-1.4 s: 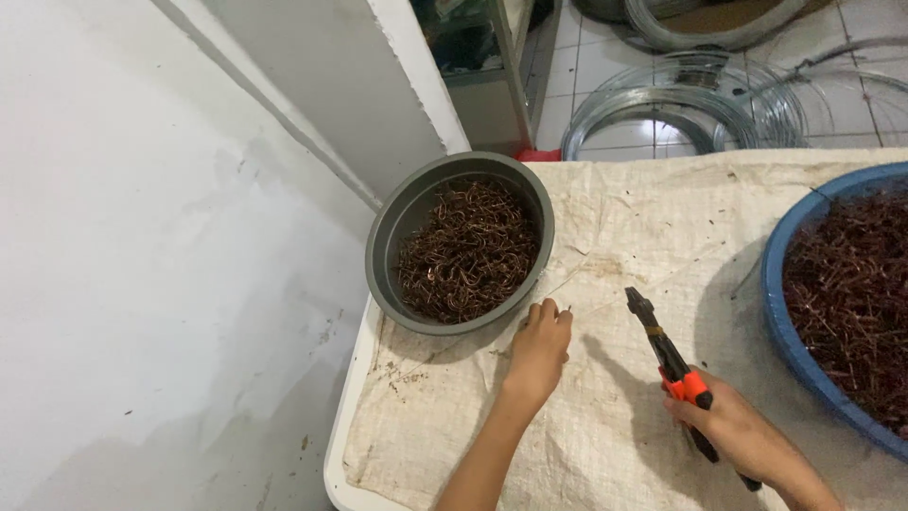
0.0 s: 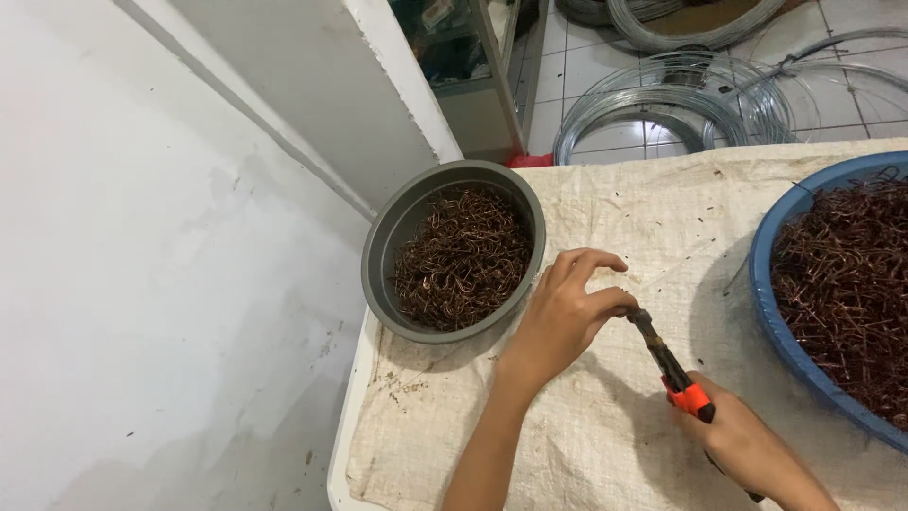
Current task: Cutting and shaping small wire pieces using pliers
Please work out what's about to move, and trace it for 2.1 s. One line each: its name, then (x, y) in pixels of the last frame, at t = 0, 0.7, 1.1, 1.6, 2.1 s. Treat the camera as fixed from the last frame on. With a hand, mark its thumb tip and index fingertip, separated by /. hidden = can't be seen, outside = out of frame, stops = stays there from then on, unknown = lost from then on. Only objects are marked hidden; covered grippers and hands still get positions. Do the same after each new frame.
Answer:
small copper wire piece: (633, 309) (631, 314) (644, 309) (651, 294) (635, 285)
left hand: (620, 308)/(629, 303) (631, 308)/(633, 308) (649, 309)/(649, 298) (647, 303)/(640, 290) (632, 286)/(627, 278)

